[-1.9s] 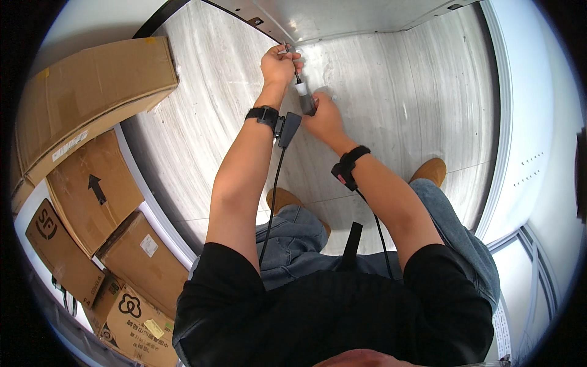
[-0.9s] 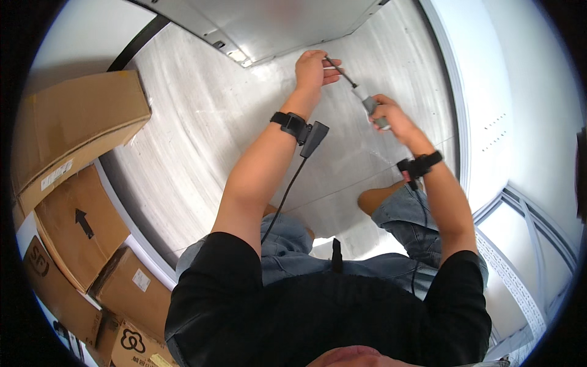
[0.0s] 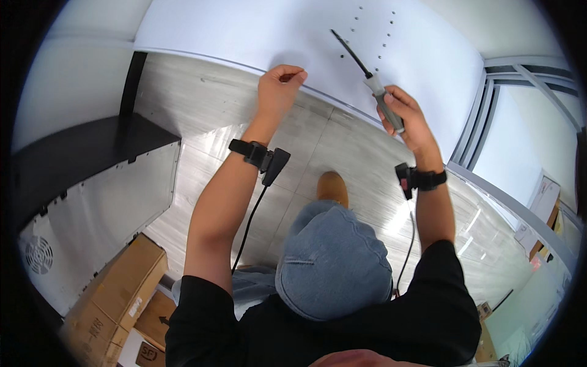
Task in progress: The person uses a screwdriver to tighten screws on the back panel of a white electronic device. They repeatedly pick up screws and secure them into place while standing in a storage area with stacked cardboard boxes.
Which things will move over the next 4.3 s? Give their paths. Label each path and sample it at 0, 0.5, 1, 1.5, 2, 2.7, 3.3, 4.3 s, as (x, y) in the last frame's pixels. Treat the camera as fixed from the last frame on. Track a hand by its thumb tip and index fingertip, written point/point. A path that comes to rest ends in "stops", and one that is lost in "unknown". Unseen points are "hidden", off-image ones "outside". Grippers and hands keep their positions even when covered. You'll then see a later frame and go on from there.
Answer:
gray-handled screwdriver: (374, 84) (390, 101) (356, 97) (216, 173) (232, 216) (242, 205) (241, 206) (242, 200)
small dark screw: (246, 92) (318, 76) hidden hidden hidden hidden hidden hidden
left hand: (305, 74)/(303, 74) (331, 72)/(331, 68) (313, 75)/(303, 55) (200, 172)/(208, 178) (214, 196)/(220, 185) (215, 182)/(218, 176) stops
right hand: (386, 93)/(378, 97) (398, 111)/(388, 112) (366, 105)/(358, 107) (223, 174)/(238, 167) (235, 222)/(249, 213) (250, 213)/(251, 210) (249, 213)/(248, 211) (249, 213)/(256, 201)

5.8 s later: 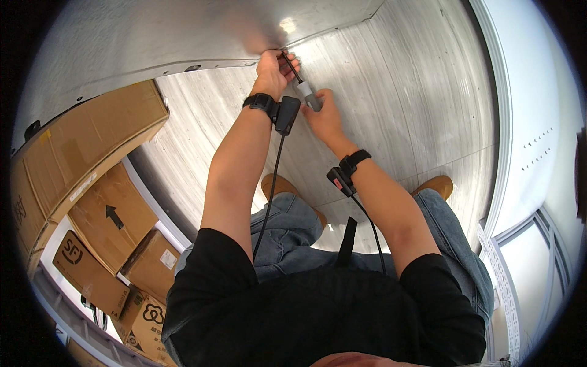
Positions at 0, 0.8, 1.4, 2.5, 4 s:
right hand: (303, 106)/(316, 100) (300, 110)/(312, 104) (300, 110)/(314, 102) (301, 111)/(312, 102) (308, 108)/(305, 107)

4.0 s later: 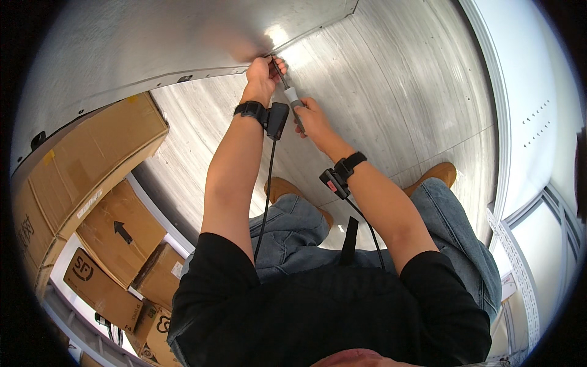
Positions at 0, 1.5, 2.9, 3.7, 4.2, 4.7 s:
gray-handled screwdriver: (292, 95) hidden (515, 137) (437, 121) (409, 106) (408, 105)
left hand: (268, 58)/(275, 57) (555, 119)/(553, 120) (500, 100)/(500, 94) (390, 60)/(399, 57) (391, 51)/(393, 47) (391, 53)/(394, 50)

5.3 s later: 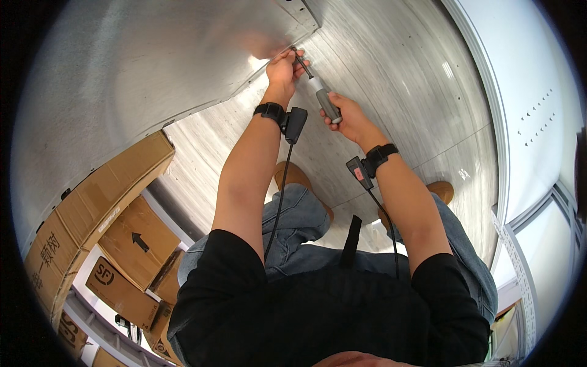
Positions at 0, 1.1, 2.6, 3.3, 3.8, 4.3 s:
right hand: (331, 93)/(322, 100) (316, 99)/(322, 98) (321, 101)/(330, 93) (322, 106)/(332, 92) stops

